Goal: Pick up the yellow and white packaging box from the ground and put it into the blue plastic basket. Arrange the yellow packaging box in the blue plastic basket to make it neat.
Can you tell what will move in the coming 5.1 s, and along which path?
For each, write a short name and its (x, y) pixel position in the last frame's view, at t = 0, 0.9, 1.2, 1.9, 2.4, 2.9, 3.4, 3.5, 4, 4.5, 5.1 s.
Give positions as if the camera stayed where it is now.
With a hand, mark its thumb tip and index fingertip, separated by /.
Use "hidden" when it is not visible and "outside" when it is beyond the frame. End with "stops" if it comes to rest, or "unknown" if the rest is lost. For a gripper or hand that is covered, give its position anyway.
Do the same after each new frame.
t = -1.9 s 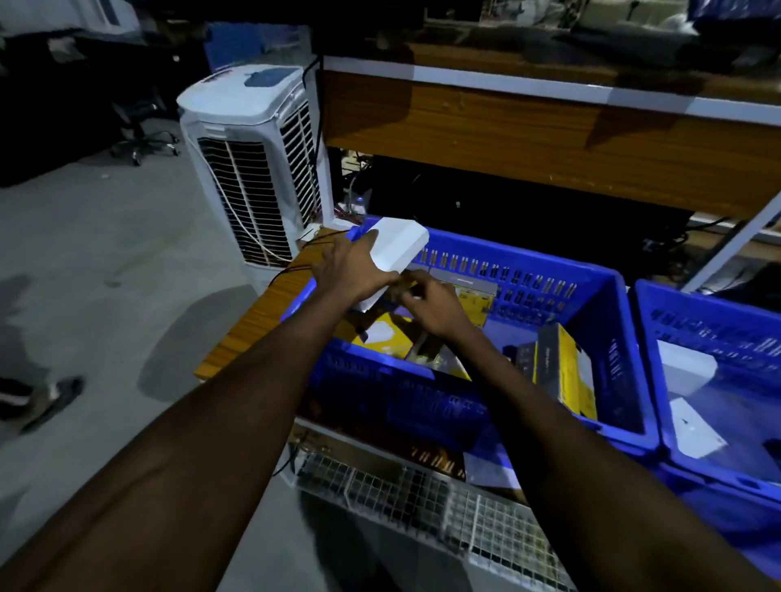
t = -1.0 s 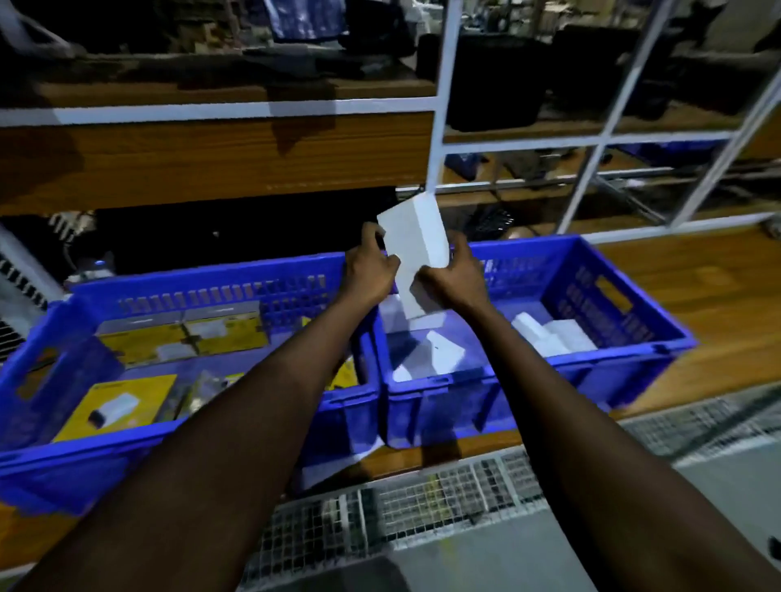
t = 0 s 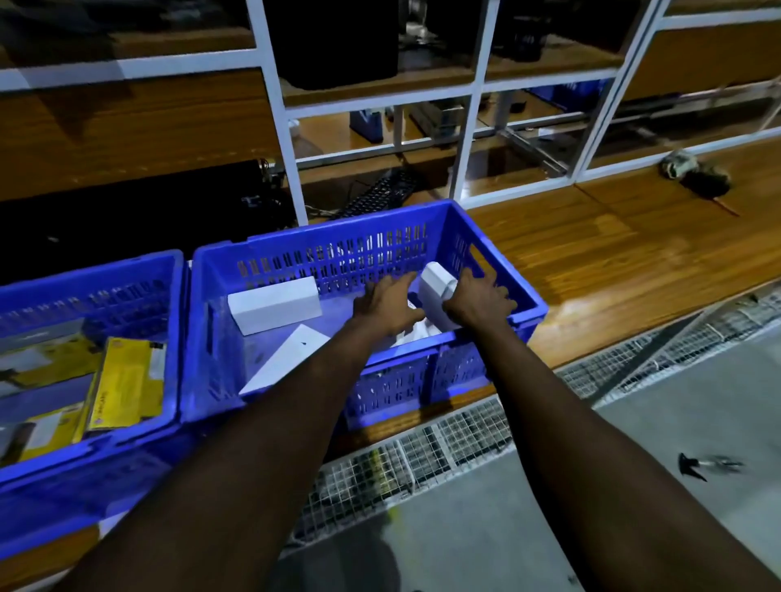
white packaging box: (438, 292) (408, 304) (408, 304) hidden hidden hidden hidden hidden hidden hidden hidden
left hand: (420, 311)/(410, 270) (158, 326)/(122, 272) outside outside outside outside outside outside outside outside outside
right hand: (444, 302)/(469, 274) (161, 315)/(178, 286) outside/(16, 329) outside outside outside outside outside outside outside outside

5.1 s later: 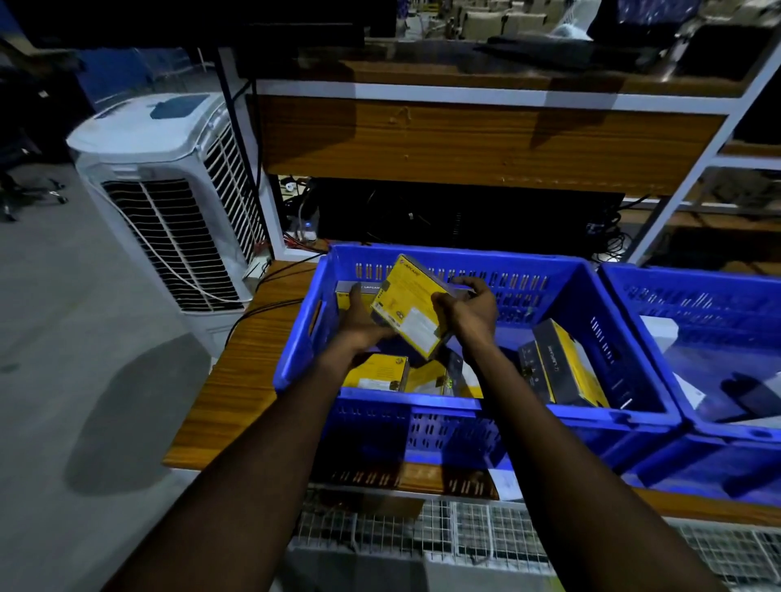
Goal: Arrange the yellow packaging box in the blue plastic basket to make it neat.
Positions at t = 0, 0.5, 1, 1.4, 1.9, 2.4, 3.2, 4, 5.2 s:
yellow and grey packaging box: (414, 305) (433, 289) (414, 289) (404, 287) (387, 294) (375, 305) (371, 294) (375, 285) (361, 299)
left hand: (396, 332)/(360, 288) (371, 313)/(362, 286) (403, 309)/(387, 286) (385, 296)/(354, 258) (363, 295)/(368, 257) (349, 308)/(356, 292) (346, 321)/(352, 295) (351, 323)/(359, 286) (372, 363)/(377, 360)
right hand: (435, 295)/(452, 284) (454, 292)/(470, 279) (452, 285)/(457, 275) (440, 287)/(441, 273) (411, 295)/(411, 281) (394, 319)/(394, 296) (396, 320)/(391, 294) (395, 316)/(398, 290) (391, 366)/(399, 361)

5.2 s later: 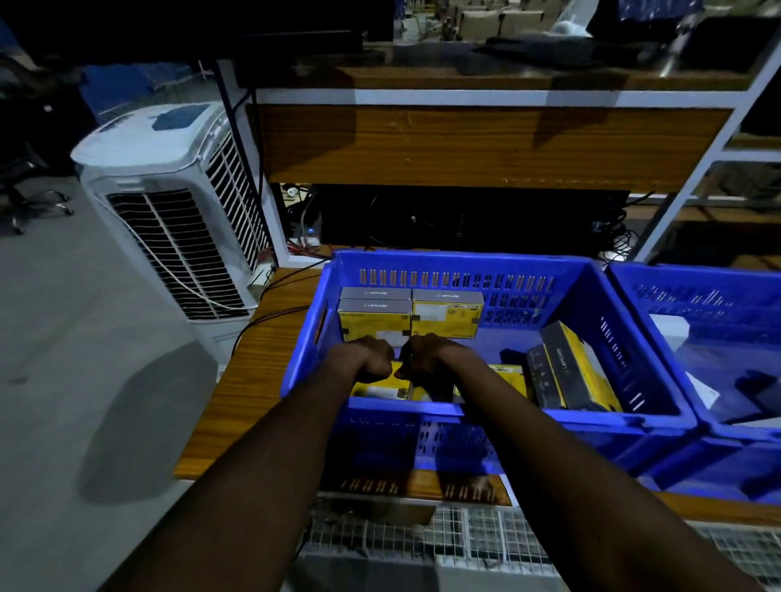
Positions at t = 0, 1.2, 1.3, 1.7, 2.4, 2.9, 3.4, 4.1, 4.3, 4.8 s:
yellow and grey packaging box: (382, 383) (412, 332) (412, 335) (414, 330) (405, 313) (393, 324) (382, 326) (379, 326) (380, 325) (385, 328)
left hand: (379, 370)/(384, 367) (419, 286)/(403, 293) (431, 296)/(426, 302) (408, 306)/(413, 328) (395, 299)/(393, 273) (380, 325)/(390, 297) (366, 326)/(371, 305) (354, 322)/(365, 303) (354, 320)/(365, 303) (369, 328)/(369, 314)
right hand: (398, 372)/(406, 367) (436, 294)/(446, 306) (450, 288)/(445, 303) (459, 290)/(450, 302) (435, 305)/(443, 293) (407, 326)/(411, 298) (397, 336)/(401, 310) (402, 339)/(404, 307) (402, 334)/(404, 311) (399, 339)/(411, 321)

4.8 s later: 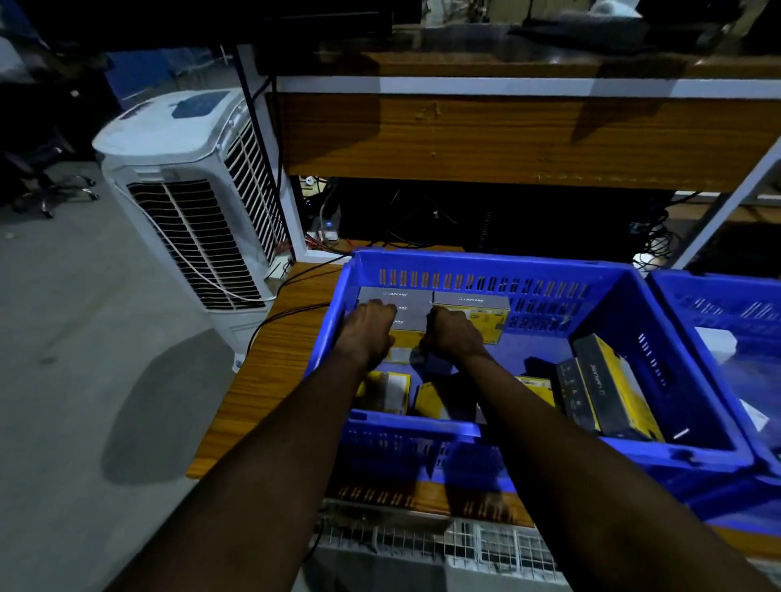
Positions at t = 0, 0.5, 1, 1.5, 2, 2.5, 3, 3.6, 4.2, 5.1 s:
yellow and grey packaging box: (383, 392) (383, 392) (390, 391) (388, 386) (426, 350) (488, 327) (497, 320) (488, 333) (481, 326) (486, 290)
left hand: (388, 332)/(388, 317) (401, 362)/(390, 359) (402, 356)/(401, 351) (408, 371)/(397, 364) (435, 308)/(417, 295) (470, 287)/(454, 278) (463, 309)/(438, 296) (447, 302)/(449, 317) (463, 292)/(444, 290) (453, 286)/(441, 256)
right hand: (419, 345)/(431, 326) (407, 378)/(417, 369) (421, 391)/(409, 369) (416, 380)/(417, 352) (436, 330)/(447, 306) (486, 305)/(504, 297) (513, 307)/(536, 301) (521, 308)/(522, 310) (488, 331)/(519, 286) (486, 307)/(499, 293)

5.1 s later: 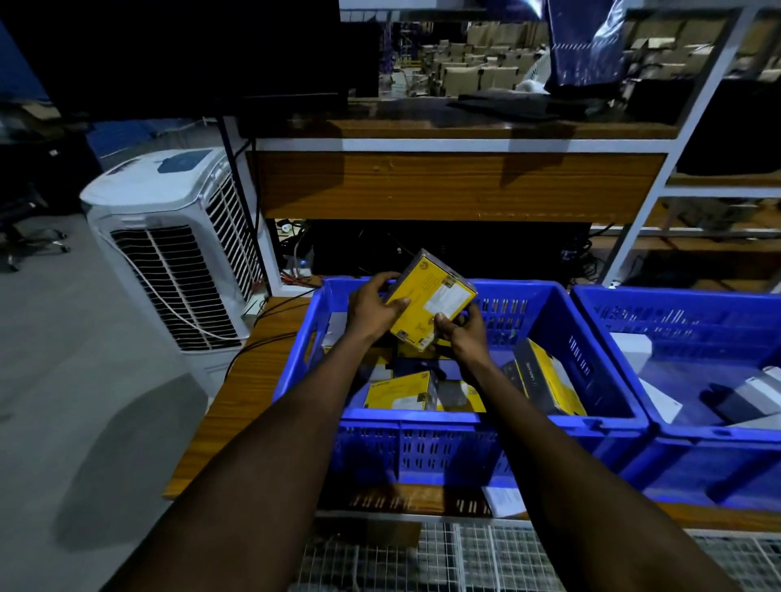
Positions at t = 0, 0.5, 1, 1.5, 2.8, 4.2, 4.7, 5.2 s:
yellow and grey packaging box: (431, 300) (384, 323) (377, 347) (378, 360) (377, 361) (348, 361) stops
yellow and grey packaging box: (399, 392) (399, 392) (399, 392) (399, 392) (399, 392) (450, 336) (456, 321) (455, 318)
left hand: (407, 302)/(396, 277) (376, 321)/(370, 294) (357, 342)/(367, 315) (350, 353)/(365, 339) (367, 365)/(362, 343) (434, 304)/(431, 319) (430, 291)/(425, 316) (437, 321)/(436, 288)
right hand: (436, 319)/(447, 307) (415, 325)/(424, 307) (405, 351)/(404, 329) (393, 377)/(396, 342) (399, 362)/(416, 354) (489, 291)/(485, 300) (493, 300)/(487, 310) (483, 328)/(481, 312)

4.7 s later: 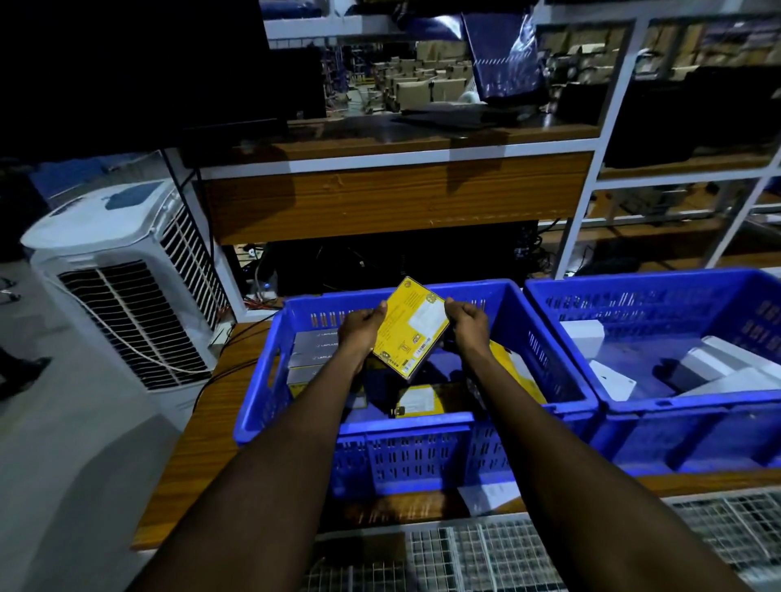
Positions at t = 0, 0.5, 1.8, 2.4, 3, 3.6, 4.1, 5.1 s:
yellow and grey packaging box: (411, 327) (411, 325) (395, 341) (396, 342) (401, 341) (389, 345) stops
yellow and grey packaging box: (512, 372) (512, 372) (512, 372) (512, 372) (512, 372) (501, 372) (491, 372) (476, 328)
left hand: (386, 301)/(386, 326) (396, 330)/(393, 297) (362, 344)/(382, 326) (367, 354)/(384, 329) (387, 360)/(386, 332) (468, 326)/(457, 334) (500, 342)/(480, 359) (459, 298)/(452, 304)
right hand: (447, 303)/(443, 313) (442, 332)/(439, 316) (422, 346)/(422, 327) (415, 360)/(423, 330) (418, 348)/(424, 333) (471, 330)/(474, 319) (499, 356)/(498, 344) (505, 309)/(509, 294)

